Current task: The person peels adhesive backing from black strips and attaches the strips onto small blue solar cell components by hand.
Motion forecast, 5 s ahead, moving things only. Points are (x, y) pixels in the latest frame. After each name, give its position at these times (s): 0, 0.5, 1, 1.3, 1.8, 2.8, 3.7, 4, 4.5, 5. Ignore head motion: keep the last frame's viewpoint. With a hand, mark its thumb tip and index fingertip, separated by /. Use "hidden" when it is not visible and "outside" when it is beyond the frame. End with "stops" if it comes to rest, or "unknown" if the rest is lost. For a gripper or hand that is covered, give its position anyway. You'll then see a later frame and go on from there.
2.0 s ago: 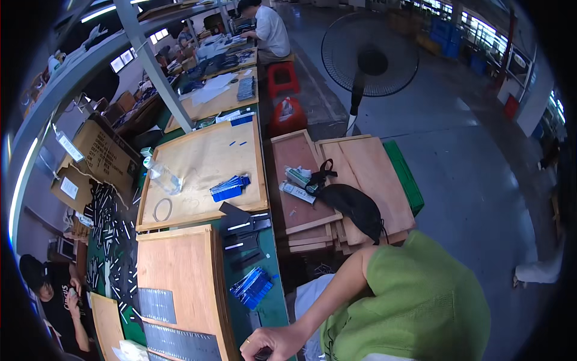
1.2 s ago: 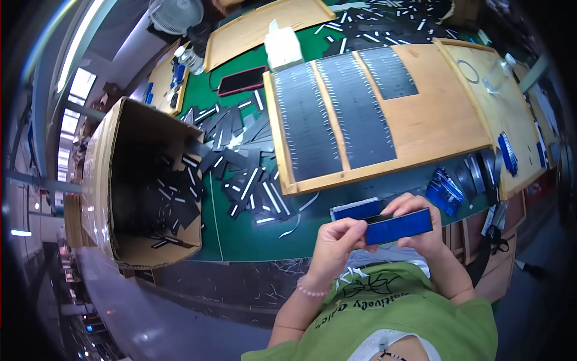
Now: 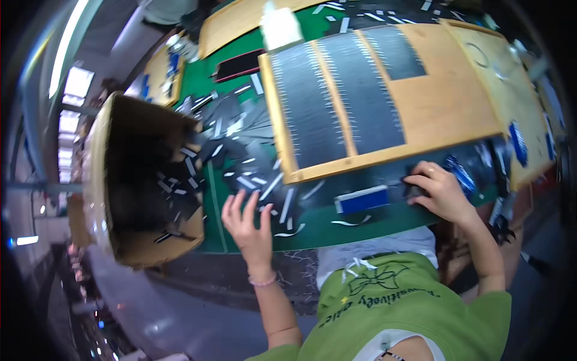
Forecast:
black adhesive strip: hidden (242, 186) (241, 190) (240, 207) (372, 223) (321, 199) (355, 216) (357, 216) (358, 214) (362, 215)
blue solar cell: hidden hidden hidden hidden hidden (360, 202) (360, 227) stops
small metal snips: hidden hidden hidden hidden hidden hidden (394, 230) (397, 230) (395, 230) (385, 241)
left hand: (269, 209)/(256, 194) (247, 198)/(240, 198) (253, 194)/(235, 197) (248, 201)/(240, 202) (346, 230)/(355, 219) (289, 211)/(291, 200) (333, 223)/(338, 215) (333, 223)/(338, 216) (337, 225)/(339, 217) (341, 226)/(336, 222)
right hand: (416, 202)/(412, 181) (419, 192)/(425, 183) (335, 236)/(328, 230) (336, 219)/(329, 208) (387, 214)/(390, 199) (375, 216)/(368, 211) (370, 236)/(382, 209) (368, 239)/(380, 211) (372, 234)/(376, 211) (365, 236)/(366, 221)

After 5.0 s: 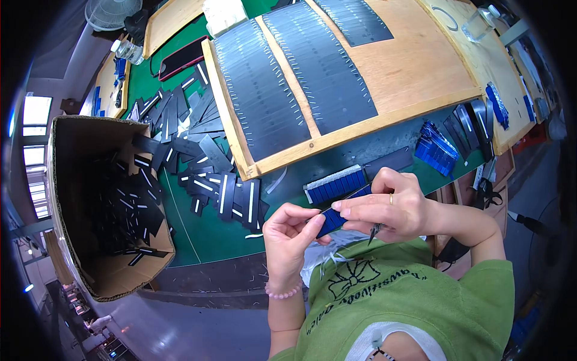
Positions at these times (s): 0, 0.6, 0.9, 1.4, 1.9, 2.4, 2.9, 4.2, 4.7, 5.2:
black adhesive strip: (343, 202) (332, 192) (326, 191) (324, 196) (333, 188) (345, 196) (348, 211) (392, 161) stops
blue solar cell: (341, 215) (336, 200) (331, 197) (329, 201) (335, 195) (343, 205) (350, 211) hidden hidden hidden
small metal snips: (374, 231) (366, 241) (362, 245) (360, 244) (380, 190) (396, 181) (413, 196) hidden hidden (334, 236)
left hand: (319, 217)/(314, 213) (320, 213)/(307, 210) (316, 209)/(299, 212) (317, 211)/(297, 213) (312, 215)/(305, 206) (316, 221)/(309, 214) (324, 213)/(314, 208) (326, 212)/(336, 208) (321, 212)/(327, 211) (311, 204)/(318, 197)
right hand: (349, 226)/(348, 212) (366, 228)/(355, 227) (356, 232)/(351, 232) (357, 230)/(349, 228) (367, 204)/(372, 175) (365, 193)/(374, 164) (382, 220)/(375, 197) (352, 223)/(351, 209) (355, 224)/(345, 216) (341, 225)/(332, 220)

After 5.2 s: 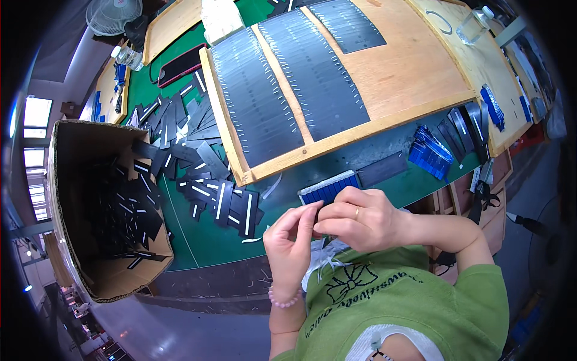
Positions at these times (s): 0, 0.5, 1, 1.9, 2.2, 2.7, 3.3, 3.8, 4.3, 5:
black adhesive strip: (318, 221) (291, 200) (317, 206) (330, 202) (336, 203) (343, 204) (339, 203) (327, 194) stops
blue solar cell: hidden (327, 195) (328, 224) (334, 215) (339, 217) (340, 218) (338, 215) (330, 203) (329, 196) (328, 199)
small metal snips: (327, 240) (356, 202) (375, 229) (377, 217) (381, 216) (382, 217) (379, 221) (377, 203) (364, 198) (363, 199)
left hand: (305, 209)/(312, 202) (255, 210)/(260, 200) (279, 212)/(289, 203) (284, 208)/(306, 205) (307, 217)/(310, 207) (306, 215)/(310, 207) (316, 219)/(311, 209) (310, 214)/(302, 206) (317, 210)/(306, 195) (320, 209)/(308, 200)
right hand: (335, 229)/(325, 225) (347, 200)/(340, 186) (349, 225)/(356, 210) (352, 221)/(358, 196) (352, 223)/(356, 195) (349, 227)/(359, 194) (352, 227)/(352, 198) (349, 214)/(357, 174) (341, 210)/(347, 160) (340, 213)/(346, 165)

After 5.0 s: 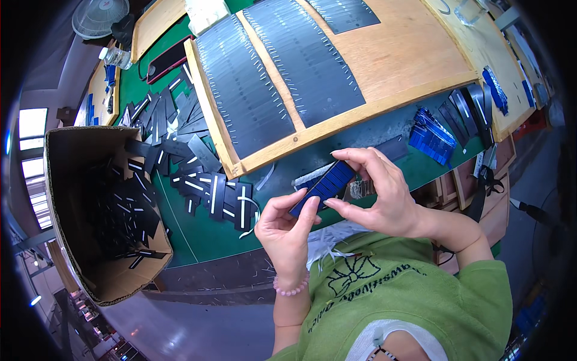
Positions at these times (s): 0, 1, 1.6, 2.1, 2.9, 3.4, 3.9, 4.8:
black adhesive strip: (316, 184) (330, 199) (374, 164) (380, 151) stops
blue solar cell: (323, 189) (333, 202) hidden hidden hidden hidden hidden hidden
black adhesive strip: (243, 207) (243, 207) (242, 206) (231, 227) (283, 193) (320, 191) (327, 191) (336, 197)
blue solar cell: hidden hidden hidden hidden (322, 186) (330, 209) (332, 207) (339, 210)
small metal snips: (361, 189) (394, 187) (400, 169) hidden hidden (369, 209) (372, 208) (381, 211)
left hand: (316, 200)/(302, 190) (314, 204)/(293, 187) (252, 221)/(234, 215) (216, 239)/(217, 230) (249, 208)/(249, 193) (273, 202)/(296, 198) (287, 202)/(304, 197) (301, 209)/(307, 201)
right hand: (336, 204)/(341, 152) (362, 191)/(367, 182) (392, 180)/(385, 153) (368, 185)/(371, 171) (345, 191)/(335, 185) (348, 214)/(352, 190) (351, 214)/(356, 189) (351, 219)/(352, 189)

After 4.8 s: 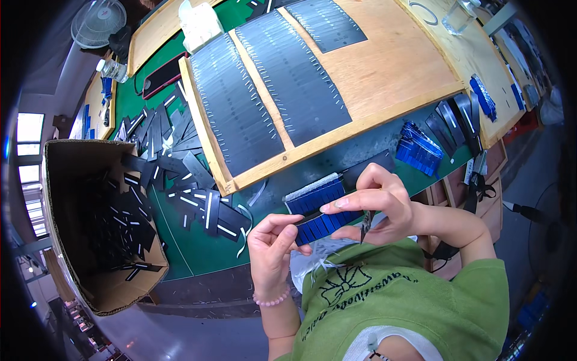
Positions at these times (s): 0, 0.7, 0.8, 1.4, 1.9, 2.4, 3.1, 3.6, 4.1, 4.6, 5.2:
black adhesive strip: (323, 212) (319, 211) (318, 211) (323, 208) (326, 209) (324, 209) (319, 212) (318, 200) (318, 196) (357, 254) (366, 168)
blue solar cell: (327, 224) (324, 220) (324, 221) (326, 220) (326, 225) (322, 222) (318, 221) (324, 206) (325, 201) (358, 257) hidden
black adhesive strip: (211, 211) (211, 211) (211, 211) (211, 211) (211, 211) (211, 211) (211, 211) (211, 211) (211, 211) (211, 211) (200, 239)
small metal snips: (366, 224) (363, 224) (362, 225) (364, 224) (357, 235) (354, 237) (349, 241) (361, 216) (372, 190) (375, 250) (379, 164)
left hand: (291, 224)/(297, 216) (299, 227)/(297, 217) (299, 227)/(297, 217) (299, 228)/(295, 219) (304, 227)/(299, 219) (307, 225)/(301, 219) (312, 221)/(298, 220) (308, 220)/(293, 217) (304, 224)/(294, 216) (325, 242)/(325, 229) (196, 231)/(185, 227)
right hand: (338, 233)/(337, 205) (339, 229)/(338, 203) (339, 229)/(337, 205) (338, 230)/(341, 204) (335, 234)/(327, 216) (335, 229)/(325, 215) (334, 227)/(319, 219) (348, 224)/(335, 223) (347, 200)/(356, 166) (360, 267)/(348, 232) (371, 184)/(370, 159)

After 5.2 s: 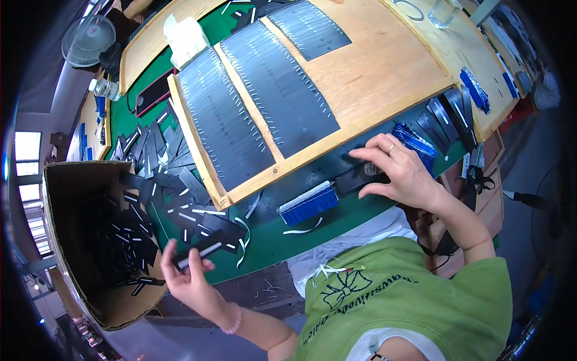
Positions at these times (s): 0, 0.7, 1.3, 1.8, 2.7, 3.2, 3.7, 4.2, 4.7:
black adhesive strip: (200, 253) (299, 234) (263, 216) (296, 221) (304, 218) (315, 220) (313, 218) (308, 219) (302, 209)
blue solar cell: hidden hidden (308, 208) (313, 232) (316, 229) (321, 230) (321, 227) (318, 223) (309, 212)
small metal snips: (371, 169) (355, 194) (339, 216) (358, 226) (358, 227) (362, 225) (360, 224) (352, 224) (351, 207)
left hand: (195, 245)/(184, 242) (277, 226)/(282, 212) (228, 232)/(231, 218) (262, 230)/(280, 224) (272, 227)/(290, 220) (288, 232)/(291, 221) (295, 235)/(291, 224) (309, 234)/(302, 215) (302, 226)/(292, 213)
right hand: (365, 188)/(362, 164) (324, 235)/(324, 226) (326, 216)/(326, 203) (334, 235)/(343, 212) (335, 233)/(345, 211) (333, 239)/(336, 210) (334, 237)/(340, 209) (337, 229)/(328, 206) (329, 222)/(330, 169)

